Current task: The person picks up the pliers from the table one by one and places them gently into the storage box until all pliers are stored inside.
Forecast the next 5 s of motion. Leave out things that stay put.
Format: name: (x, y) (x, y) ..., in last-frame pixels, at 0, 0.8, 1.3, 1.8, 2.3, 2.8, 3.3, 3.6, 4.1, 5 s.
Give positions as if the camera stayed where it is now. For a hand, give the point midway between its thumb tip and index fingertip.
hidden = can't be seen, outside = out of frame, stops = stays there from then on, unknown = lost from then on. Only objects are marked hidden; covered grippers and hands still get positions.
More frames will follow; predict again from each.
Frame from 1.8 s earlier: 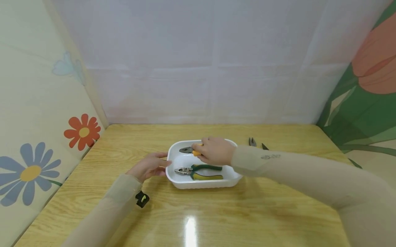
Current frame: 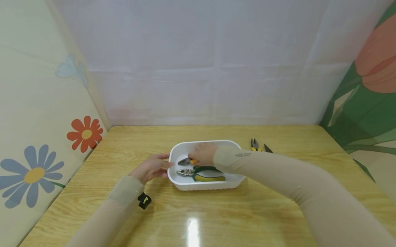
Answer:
right hand: (197, 164) (203, 161) (211, 161) (218, 160) (224, 161) (231, 160) (239, 159) (245, 158) (255, 158) (267, 156)

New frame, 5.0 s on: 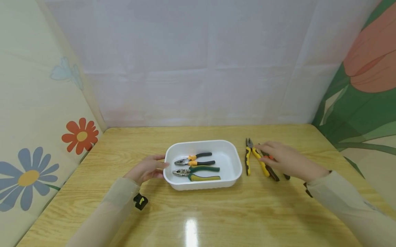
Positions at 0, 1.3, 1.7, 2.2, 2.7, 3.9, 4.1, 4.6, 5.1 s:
black and red needle-nose pliers: (268, 160) (268, 159) (268, 159) (268, 159) (268, 159) (271, 152) (270, 152) (266, 150) (258, 150)
right hand: (261, 154) (272, 162) (274, 164) (274, 166) (277, 170) (276, 156) (276, 155) (271, 154) (264, 153)

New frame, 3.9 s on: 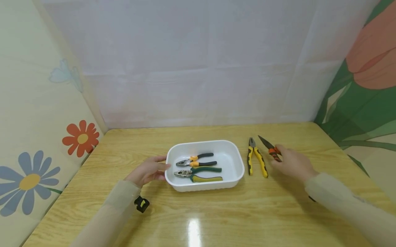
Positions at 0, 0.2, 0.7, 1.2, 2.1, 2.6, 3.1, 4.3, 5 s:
black and red needle-nose pliers: (273, 152) (273, 151) (268, 150) (260, 149) (244, 151) (236, 152) (228, 154) (212, 157) (203, 161)
right hand: (279, 155) (278, 155) (273, 154) (267, 153) (249, 153) (243, 155) (235, 157) (218, 160) (209, 163)

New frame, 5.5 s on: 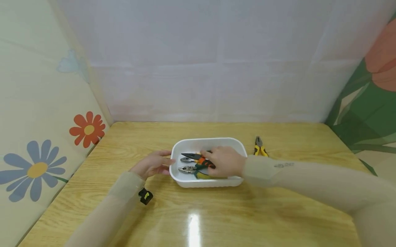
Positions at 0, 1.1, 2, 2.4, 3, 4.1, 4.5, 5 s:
right hand: (208, 161) (202, 158) (203, 161) (207, 156) (217, 156) (231, 155) (239, 154) (249, 151)

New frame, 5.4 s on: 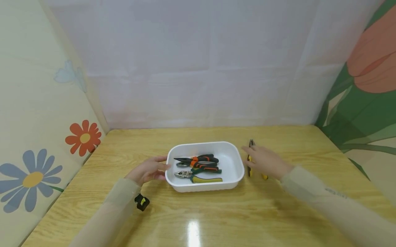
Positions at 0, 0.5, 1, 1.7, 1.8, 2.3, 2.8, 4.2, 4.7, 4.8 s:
right hand: (248, 156) (253, 156) (255, 158) (256, 159) (257, 160) (258, 161) (258, 166) (262, 158) (262, 156) (262, 155)

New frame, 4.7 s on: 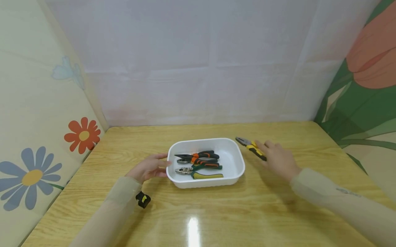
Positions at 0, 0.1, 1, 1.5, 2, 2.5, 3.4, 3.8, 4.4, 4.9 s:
yellow and black combination pliers: (252, 147) (252, 146) (240, 143) (232, 144) (227, 145) (223, 144) (216, 148) (211, 151) (206, 156) (203, 164)
right hand: (262, 152) (262, 151) (252, 148) (243, 150) (237, 150) (233, 149) (225, 154) (220, 154) (216, 159) (211, 165)

